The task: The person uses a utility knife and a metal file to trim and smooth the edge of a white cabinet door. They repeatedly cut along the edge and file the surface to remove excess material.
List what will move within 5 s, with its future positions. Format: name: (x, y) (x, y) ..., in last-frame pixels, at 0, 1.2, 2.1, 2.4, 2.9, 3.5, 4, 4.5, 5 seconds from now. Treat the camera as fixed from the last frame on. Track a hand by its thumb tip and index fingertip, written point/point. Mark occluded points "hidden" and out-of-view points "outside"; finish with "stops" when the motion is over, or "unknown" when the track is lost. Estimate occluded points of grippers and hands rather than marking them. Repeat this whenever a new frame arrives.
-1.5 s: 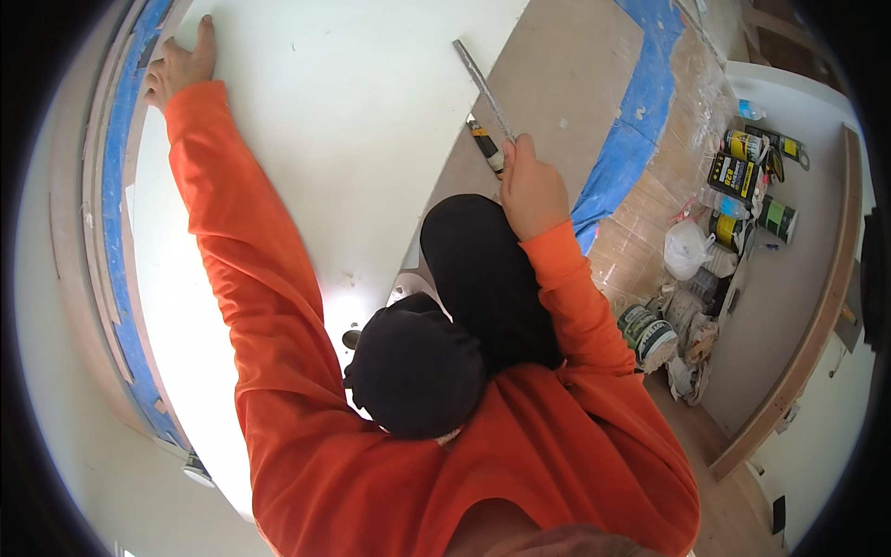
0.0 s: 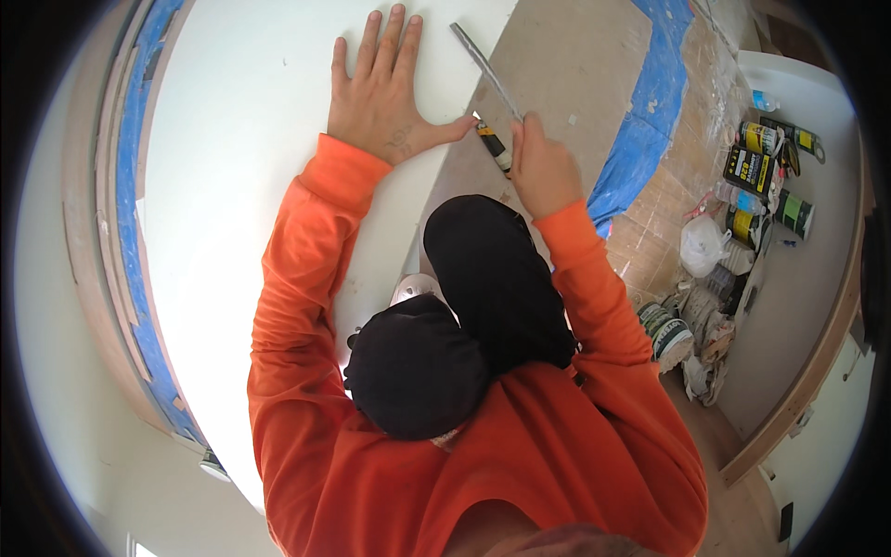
white cabinet door: (299, 118) (296, 181) (318, 130) (327, 128) (310, 178) (284, 228) (276, 245) (256, 214) (265, 201)
metal file with black and yellow handle: (507, 102) (537, 177) (558, 176) (559, 181) (542, 208) (520, 206) (514, 189) (457, 221) (480, 182)
left hand: (464, 122)/(407, 19) (465, 116)/(468, 63) (398, 235)/(418, 185) (413, 213)/(433, 160) (456, 238)/(480, 211) (390, 192)/(354, 135) (369, 146)/(373, 122) (148, 179)/(126, 189) (157, 164)/(129, 179)
right hand: (512, 121)/(526, 131) (537, 206)/(528, 195) (552, 190)/(549, 187) (551, 195)/(558, 187) (536, 221)/(542, 211) (520, 227)/(517, 220) (514, 220)/(503, 216) (472, 243)/(474, 241) (489, 204)/(492, 220)

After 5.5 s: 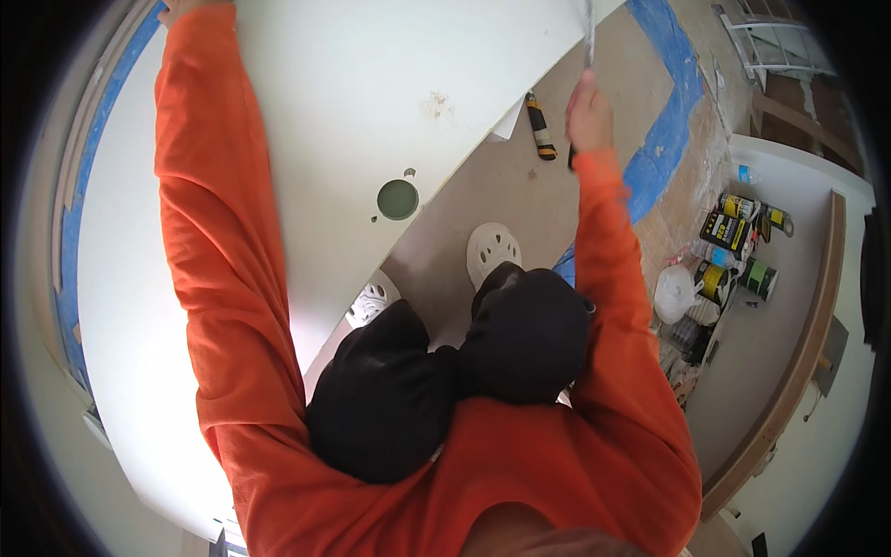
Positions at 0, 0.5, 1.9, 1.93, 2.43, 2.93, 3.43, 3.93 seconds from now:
white cabinet door: (299, 77) (304, 88) (317, 74) (319, 73) (303, 66) (275, 39) outside outside
metal file with black and yellow handle: (589, 53) (556, 117) (552, 118) (544, 125) (566, 74) (583, 168) (551, 247) (552, 252)
left hand: outside outside outside outside outside outside outside (244, 2)/outside
right hand: (581, 83)/(565, 112) (549, 143)/(541, 156) (550, 148)/(543, 148) (550, 141)/(544, 143) (556, 106)/(548, 115) (570, 182)/(565, 188) (536, 248)/(546, 244) (529, 307)/(545, 297)

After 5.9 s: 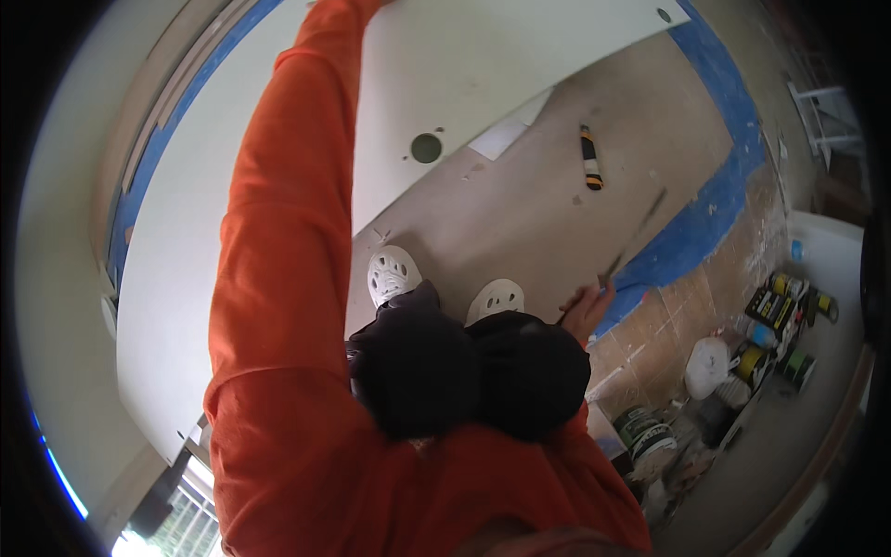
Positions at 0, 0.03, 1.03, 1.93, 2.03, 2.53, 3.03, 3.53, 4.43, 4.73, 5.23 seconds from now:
white cabinet door: (390, 63) (401, 60) (412, 65) (371, 74) (374, 73) (372, 67) (366, 59) (357, 50) (334, 59) (332, 51) (325, 41)
metal file with black and yellow handle: (617, 262) (614, 258) (594, 105) (575, 148) (596, 109) (603, 98) (565, 138) (552, 135) (576, 93) (582, 79) (583, 87)
left hand: outside outside (467, 7)/outside outside outside outside outside outside outside stops
right hand: (594, 283)/(592, 275) (592, 274)/(589, 266) (584, 133)/(581, 151) (570, 162)/(573, 184) (590, 132)/(592, 151) (590, 118)/(589, 140) (570, 146)/(573, 165) (548, 160)/(547, 167) (571, 108)/(560, 131) (572, 97)/(563, 117) (573, 102)/(564, 116)

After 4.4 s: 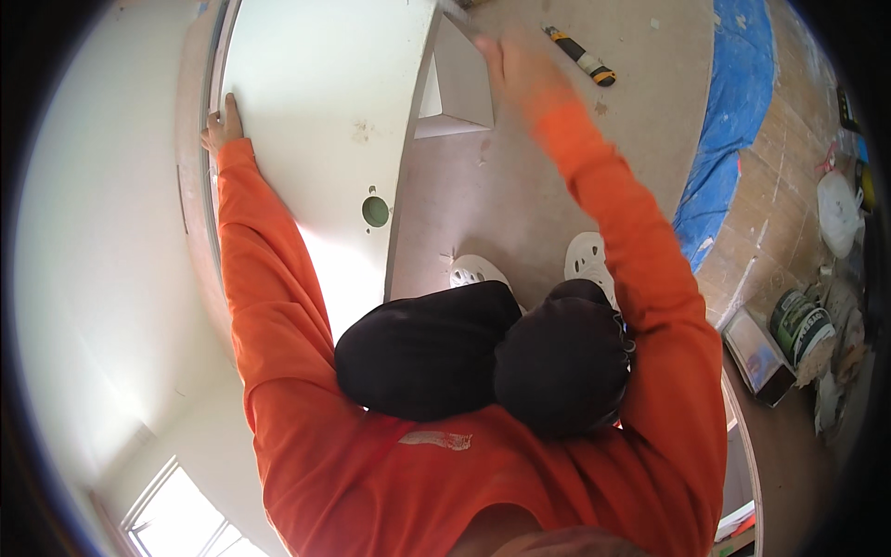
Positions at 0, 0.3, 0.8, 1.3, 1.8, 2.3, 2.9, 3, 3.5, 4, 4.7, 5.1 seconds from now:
white cabinet door: (303, 150) (296, 146) (285, 144) (279, 148) (278, 151) (282, 141) (280, 150) (281, 143) (281, 143) (276, 148) (286, 140) (287, 144)
metal file with black and yellow handle: (466, 28) (465, 11) (476, 18) (474, 85) (470, 23) (463, 48) (456, 79) (458, 81) (471, 94) (484, 108) (501, 15) (554, 67)
right hand: (479, 45)/(501, 69) (470, 33)/(492, 53) (473, 39)/(491, 52) (471, 87)/(492, 93) (474, 46)/(494, 62) (458, 39)/(480, 49) (458, 89)/(483, 98) (466, 28)/(489, 41) (481, 9)/(500, 26) (489, 124)/(506, 137) (490, 29)/(504, 42) (524, 25)/(536, 31)

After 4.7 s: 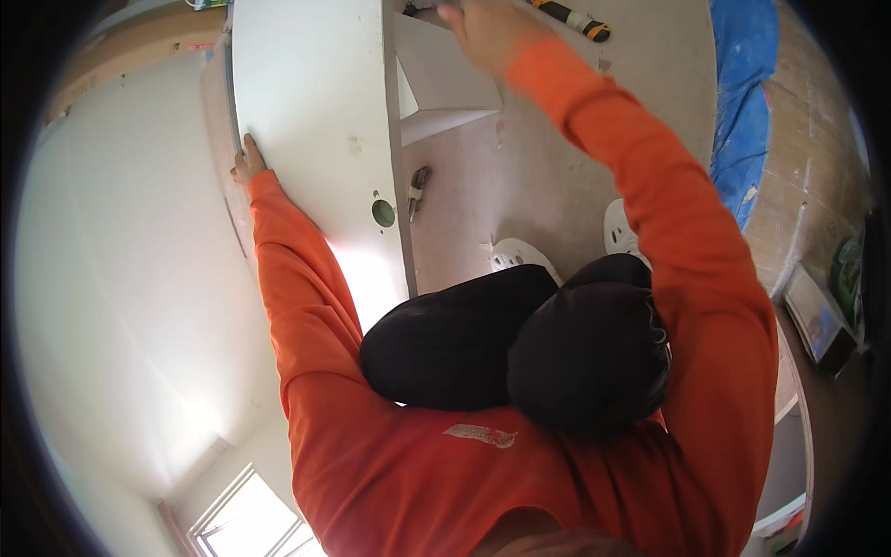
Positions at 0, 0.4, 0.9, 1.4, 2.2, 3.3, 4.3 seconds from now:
white cabinet door: (313, 164) (313, 168) (293, 166) (293, 186) (309, 216) (323, 227) (380, 164)
metal file with black and yellow handle: (427, 7) (520, 35) (589, 70) (613, 93) stops
black and yellow utility knife: (571, 18) (571, 18) (571, 18) (542, 1) outside (406, 32) outside
left hand: (246, 135)/(241, 149) (249, 133)/(238, 143) (391, 54)/(379, 42) (401, 127)/(385, 100) (415, 238)/(374, 199) (407, 229)/(394, 214) (266, 195)/(262, 202)
right hand: (439, 20)/(466, 26) (481, 3)/(500, 5) (612, 82)/(626, 78) (547, 5)/outside outside (418, 7)/outside outside

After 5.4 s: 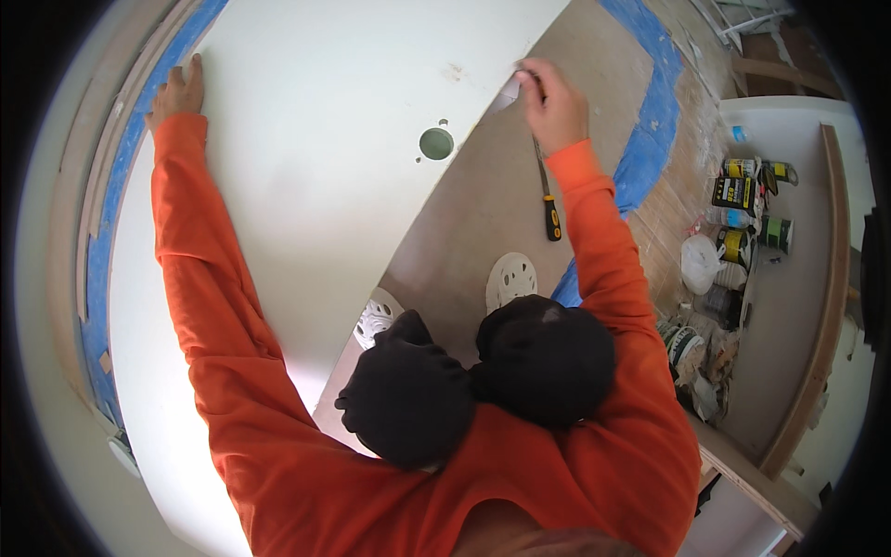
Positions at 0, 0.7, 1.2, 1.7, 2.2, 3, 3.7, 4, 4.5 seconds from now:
white cabinet door: (313, 118) (309, 108) (328, 134) (332, 138) (325, 142) (330, 146) (307, 141) (320, 143) (322, 148)
black and yellow utility knife: (539, 88) (540, 71) (573, 99) (582, 90) (575, 91) (567, 110) (568, 151) (597, 112) (586, 101)
left hand: (197, 58)/(175, 68) (184, 70)/(173, 110) (192, 76)/(184, 114) (192, 73)/(185, 109) (187, 75)/(179, 105) (190, 74)/(178, 107) (179, 78)/(168, 102) (187, 79)/(172, 106) (181, 81)/(172, 110)
right hand: (527, 69)/(530, 61) (560, 25)/(564, 24) (580, 54)/(581, 50) (582, 58)/(587, 56) (585, 62)/(585, 56) (577, 81)/(578, 78) (570, 115)/(566, 110) (605, 80)/(603, 77) (587, 56)/(588, 54)

